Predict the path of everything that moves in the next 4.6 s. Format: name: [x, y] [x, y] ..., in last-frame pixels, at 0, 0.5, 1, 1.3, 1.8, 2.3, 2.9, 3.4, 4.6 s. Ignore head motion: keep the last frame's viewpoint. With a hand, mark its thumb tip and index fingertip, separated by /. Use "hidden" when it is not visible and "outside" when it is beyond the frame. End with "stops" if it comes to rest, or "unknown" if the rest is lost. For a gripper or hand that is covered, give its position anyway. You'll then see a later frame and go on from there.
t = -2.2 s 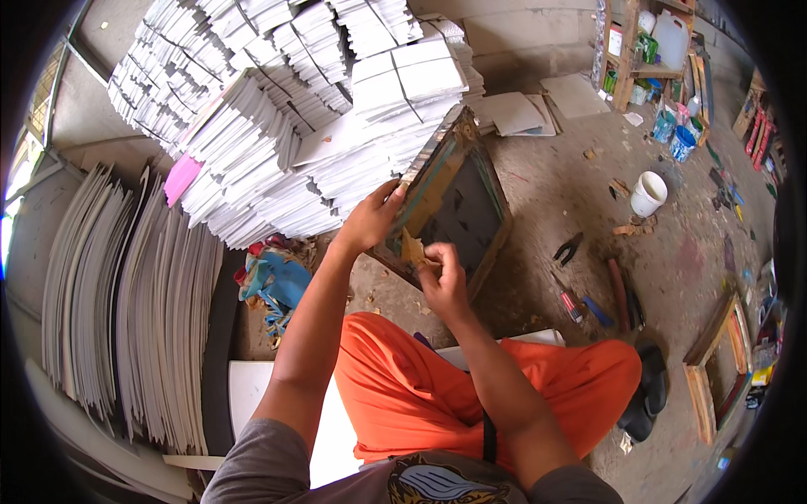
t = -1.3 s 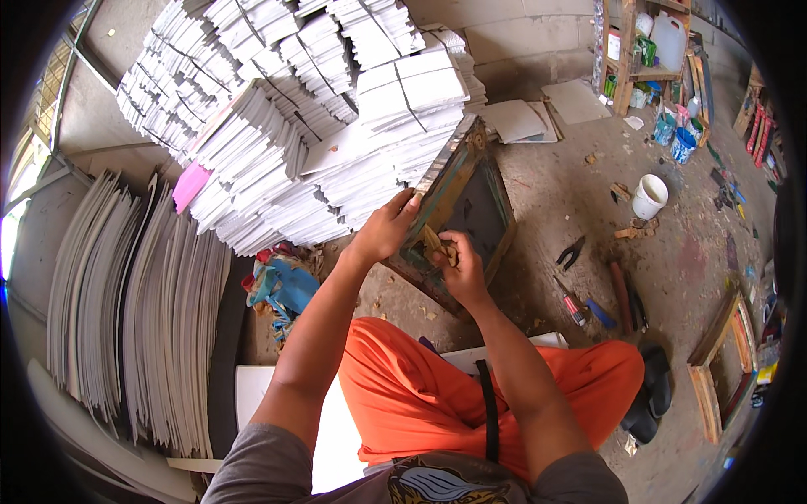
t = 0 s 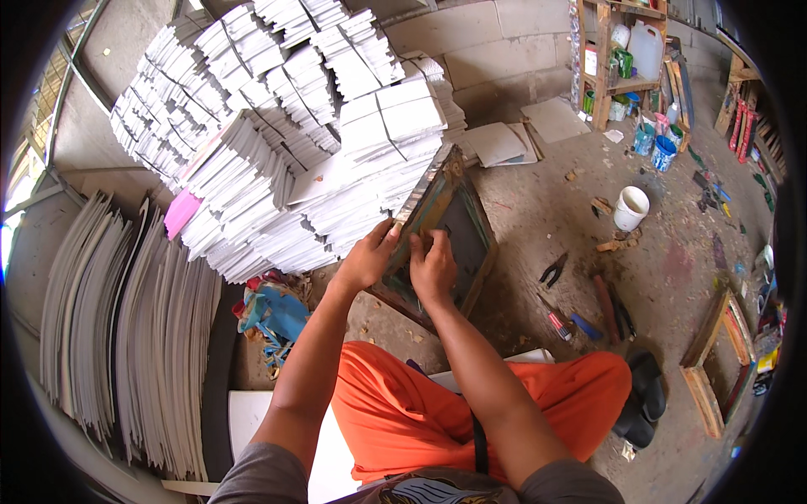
wooden screen-printing frame: [439, 237] [438, 242] [443, 238] [427, 248] [429, 240] stops
strip of brown tape: [425, 241] [434, 233] [452, 289] [438, 286] [449, 284] [443, 316] [448, 327] [424, 311] [428, 322]
left hand: [395, 229]/[388, 223] [397, 230]/[391, 225] [386, 228]/[382, 220] [374, 227]/[371, 225] [398, 250]/[372, 221] [397, 260]/[380, 217] [388, 257]/[371, 219] stops
right hand: [413, 237]/[428, 236] [437, 234]/[444, 241] [514, 256]/[519, 261] [521, 285]/[518, 283] [407, 296]/[421, 289] [439, 315]/[447, 316] [452, 305]/[454, 309] [419, 308]/[428, 320] [440, 305]/[436, 309]

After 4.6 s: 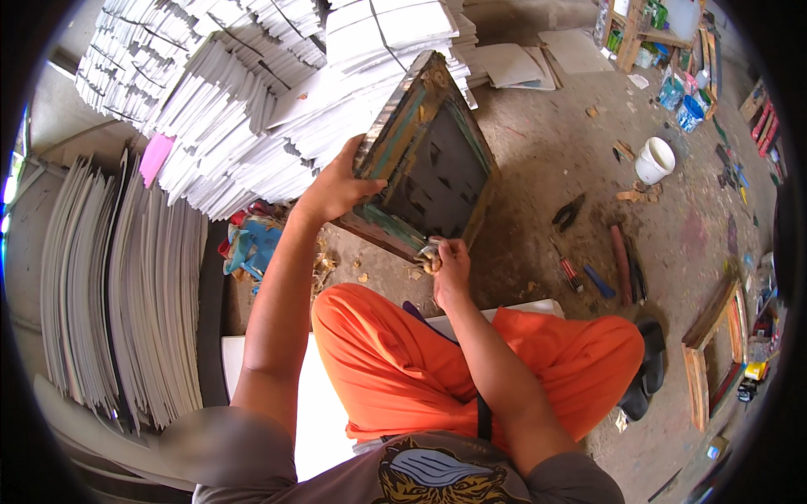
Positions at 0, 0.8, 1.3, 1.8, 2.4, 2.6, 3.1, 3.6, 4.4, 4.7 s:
wooden screen-printing frame: [429, 166] [431, 166] [428, 163] [429, 167] [428, 163] [432, 166] [452, 174] [456, 186] [458, 188] [443, 185]
strip of brown tape: [430, 258] [451, 239] [438, 229] [474, 252] [464, 252] [485, 220] [498, 160] [499, 138] [573, 130] [531, 144]
left hand: [385, 183]/[361, 138] [381, 182]/[360, 137] [380, 181]/[357, 134] [380, 181]/[358, 136] [385, 185]/[362, 138] [386, 192]/[365, 143] [397, 223]/[382, 160] [394, 245]/[386, 177] [371, 247]/[371, 183] [367, 240]/[363, 179]
right hand: [444, 239]/[439, 244] [408, 268]/[419, 249] [415, 266]/[420, 262] [444, 255]/[448, 248] [436, 235]/[439, 236] [454, 202]/[457, 190] [450, 133]/[459, 137] [520, 139]/[522, 142] [589, 119]/[583, 128] [460, 141]/[485, 120]

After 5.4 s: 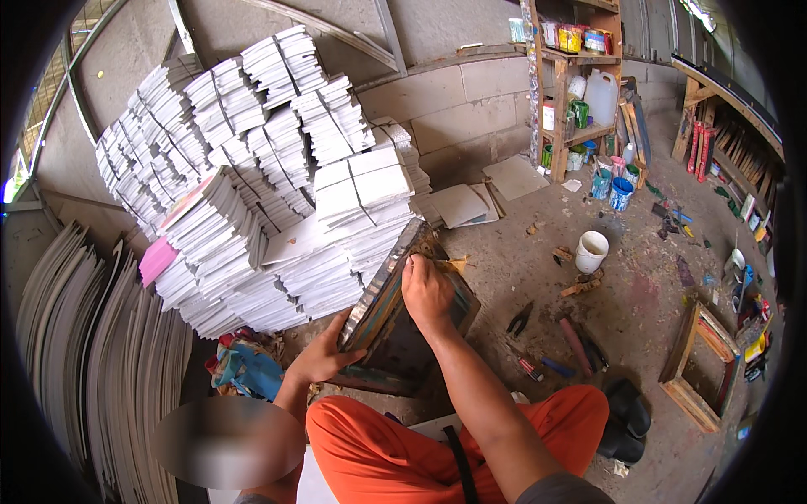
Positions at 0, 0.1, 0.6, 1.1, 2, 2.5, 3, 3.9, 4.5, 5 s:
wooden screen-printing frame: [405, 315] [405, 315] [406, 316] [404, 314] [398, 301] [396, 307] [401, 304] [414, 309] stops
strip of brown tape: [456, 263] [458, 262] [472, 291] [448, 270] [402, 282] [409, 297] [420, 286] [449, 291] [430, 253] [422, 247]
left hand: [366, 355]/[353, 308] [366, 354]/[352, 308] [370, 357]/[356, 309] [362, 362]/[348, 316] [335, 261]/[344, 279] [335, 274]/[348, 279] [340, 268]/[357, 267] [352, 288]/[371, 307] [360, 282]/[370, 310] [349, 285]/[363, 310]
right hand: [409, 260]/[417, 260] [411, 259]/[418, 260] [437, 261]/[443, 272] [408, 245]/[415, 255] [357, 294]/[366, 299] [362, 301]/[371, 303] [361, 280]/[374, 276] [369, 333]/[397, 308] [378, 272]/[388, 272] [367, 262]/[382, 272]

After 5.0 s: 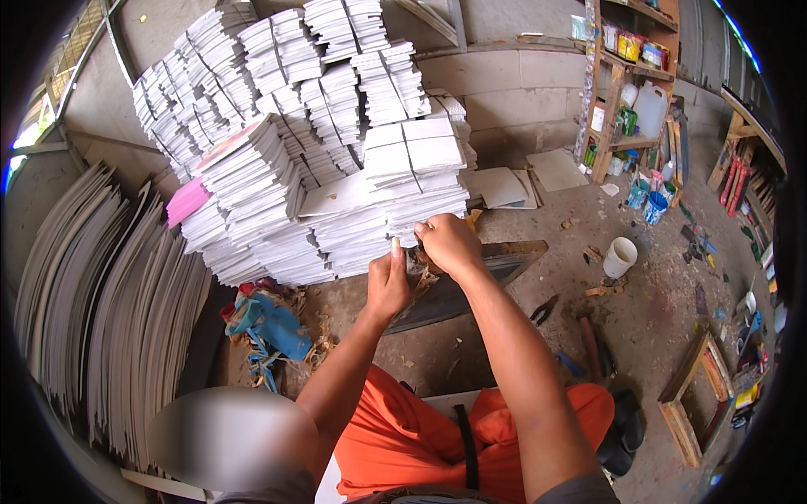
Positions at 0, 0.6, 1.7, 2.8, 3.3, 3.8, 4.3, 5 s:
wooden screen-printing frame: [456, 282] [451, 300] [444, 295] [464, 289] [475, 309] [484, 303] [497, 289] [486, 279]
strip of brown tape: [473, 219] [485, 226] [471, 241] hidden hidden [558, 327] [568, 323] [527, 346]
left hand: [396, 245]/[404, 273] [427, 275]/[427, 290] [416, 267]/[414, 285] [517, 340]/[494, 311] [527, 377]/[509, 353] [526, 374]/[508, 360] [529, 354]/[508, 339] [513, 345]/[494, 332]
right hand: [417, 225]/[429, 238] [432, 237]/[434, 234] [425, 259]/[434, 262] [513, 307]/[522, 330] [522, 356]/[541, 368] [528, 359]/[538, 362] [526, 342]/[540, 356] [507, 332]/[516, 352]

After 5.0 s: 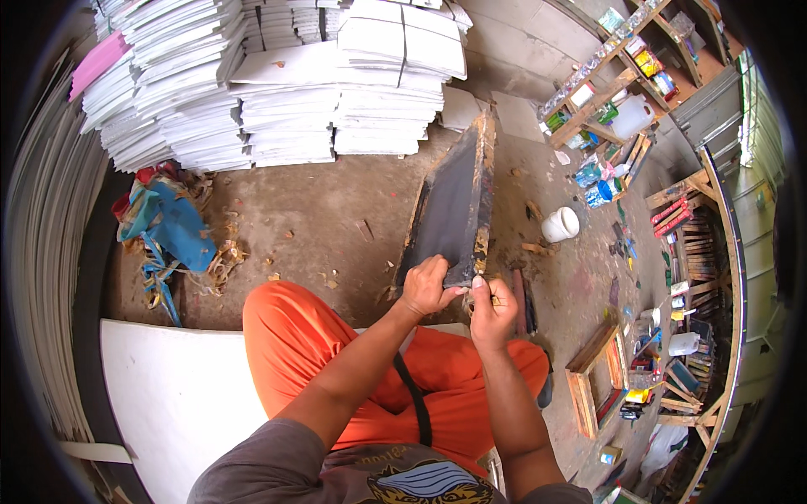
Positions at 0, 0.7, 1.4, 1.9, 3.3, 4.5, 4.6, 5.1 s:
wooden screen-printing frame: [450, 208] [443, 195] [435, 183] [439, 188] [431, 165] [431, 176] [438, 178] [437, 186]
strip of brown tape: [496, 300] [449, 318] [253, 214] [188, 231] hidden hidden hidden hidden
left hand: [469, 291]/[445, 269] [439, 275]/[418, 260] [444, 256]/[426, 240] [447, 264]/[434, 239] [433, 272]/[424, 247] [389, 241]/[390, 234] [394, 242]/[393, 233] [396, 245]/[392, 232]
right hand: [477, 279]/[481, 303] [427, 328]/[437, 345] [241, 218]/[251, 220] [187, 230]/[193, 228] [310, 170]/[321, 152] [415, 233]/[418, 235] [420, 234]/[423, 236] [462, 252]/[462, 254]

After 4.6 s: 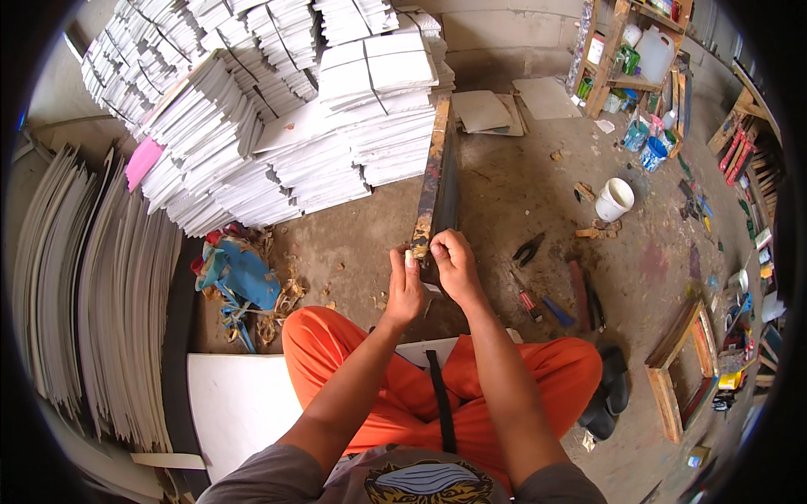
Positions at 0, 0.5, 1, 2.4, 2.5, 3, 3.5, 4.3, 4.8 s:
blue utility knife: [556, 310] [556, 310] [550, 303] [511, 299] stops
left hand: [409, 257]/[412, 249] [413, 260]/[412, 248] [412, 272]/[412, 252] [456, 278]/[447, 252] [457, 278]/[447, 252] [458, 277]/[447, 252] [458, 276]/[447, 255] [459, 277]/[448, 257] [430, 272]/[435, 263]
right hand: [431, 245]/[435, 246] [504, 253]/[507, 256] [556, 308]/[563, 305] [463, 255]/[463, 254] [461, 253]/[461, 251] [454, 257]/[453, 244] [467, 245]/[469, 245] [462, 246]/[463, 240] [461, 244]/[459, 246]

